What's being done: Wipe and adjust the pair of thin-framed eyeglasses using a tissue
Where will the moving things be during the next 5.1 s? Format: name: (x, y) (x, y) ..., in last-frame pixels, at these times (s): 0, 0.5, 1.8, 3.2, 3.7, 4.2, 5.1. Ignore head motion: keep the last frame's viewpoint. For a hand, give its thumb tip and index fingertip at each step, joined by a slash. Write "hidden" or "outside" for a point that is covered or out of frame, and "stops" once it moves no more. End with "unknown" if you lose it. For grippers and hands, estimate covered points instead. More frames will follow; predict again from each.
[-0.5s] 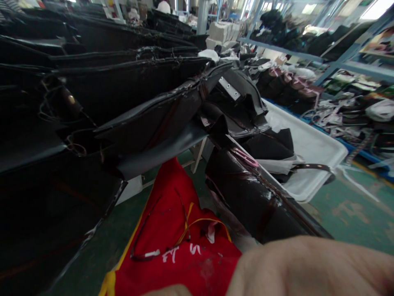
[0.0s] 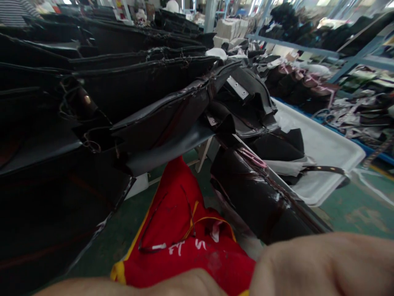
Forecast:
white tissue: hidden (230, 200) (199, 201) hidden (163, 153) stops
clear eyeglass lens: hidden hidden hidden (126, 223) (130, 224) (144, 224) (176, 199)

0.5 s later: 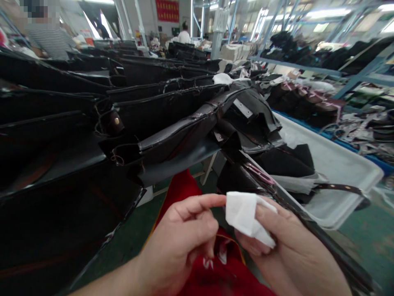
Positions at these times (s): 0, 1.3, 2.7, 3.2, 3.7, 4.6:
white tissue: (244, 214) (214, 214) hidden (176, 165) stops
clear eyeglass lens: hidden hidden (143, 231) (145, 233) (158, 234) (188, 211)
left hand: (214, 232)/(222, 221) (206, 208)/(205, 215) (130, 199)/(154, 193) (150, 213)/(156, 207) (162, 216)/(166, 201) (145, 238)/(147, 241)
right hand: (250, 206)/(248, 212) (212, 210)/(209, 215) unknown

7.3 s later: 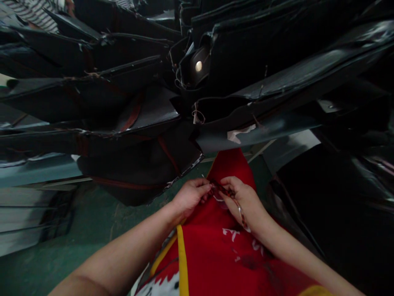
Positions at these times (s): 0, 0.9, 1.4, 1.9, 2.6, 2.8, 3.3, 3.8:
thin-framed eyeglasses: (229, 202) (223, 203) stops
right hand: (221, 194)/(218, 185) (221, 187)/(224, 193) (216, 192)/(220, 198) (221, 196)/(224, 202) (220, 190)/(222, 200) (220, 189)/(222, 199) (221, 194)/(219, 199) (222, 189)/(220, 196)

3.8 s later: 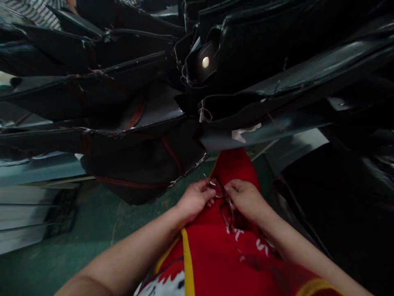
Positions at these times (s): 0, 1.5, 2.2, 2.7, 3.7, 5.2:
clear eyeglass lens: (216, 190) (217, 193) (215, 191) (220, 190) (223, 189) (224, 194)
right hand: (226, 189)/(224, 195) (228, 196)/(227, 201) (226, 192)/(224, 197) (225, 190)/(228, 196) (228, 189)/(225, 196) (227, 194)/(233, 203)

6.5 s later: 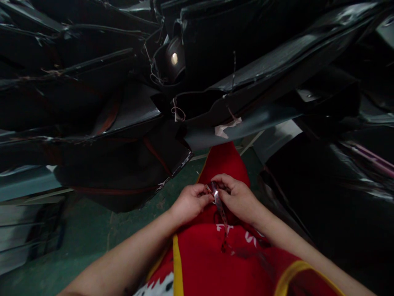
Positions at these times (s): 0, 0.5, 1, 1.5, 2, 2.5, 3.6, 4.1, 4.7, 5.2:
left hand: (215, 198)/(213, 201) (210, 189)/(212, 192) (212, 188)/(211, 192) (220, 198)/(214, 206) (220, 197)/(210, 202) (221, 197)/(213, 201) (214, 191)/(214, 188) (213, 189)/(212, 186) (212, 184)/(212, 186) (215, 186)/(215, 186)
right hand: (217, 191)/(210, 184) (219, 188)/(213, 189) (216, 185)/(215, 188) (218, 183)/(217, 186) (216, 187)/(214, 190) (216, 186)/(214, 190) (219, 188)/(216, 184) (220, 198)/(224, 204) stops

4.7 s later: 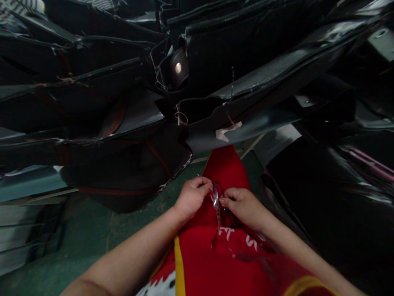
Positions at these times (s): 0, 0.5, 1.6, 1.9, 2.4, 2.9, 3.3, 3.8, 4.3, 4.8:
left hand: (213, 186)/(213, 188) (216, 188)/(216, 188) (224, 191)/(219, 192) (221, 196)/(220, 196) (218, 199)/(213, 205) (219, 199)/(215, 206) (217, 199)/(216, 205) (217, 196)/(213, 205) (216, 191)/(213, 203) (213, 202)/(231, 201)
right hand: (220, 201)/(225, 207) (220, 202)/(225, 208) (220, 199)/(225, 206) (221, 198)/(229, 205) (221, 199)/(228, 206) (225, 195)/(225, 198) (225, 195)/(225, 198) (224, 197)/(226, 203) stops

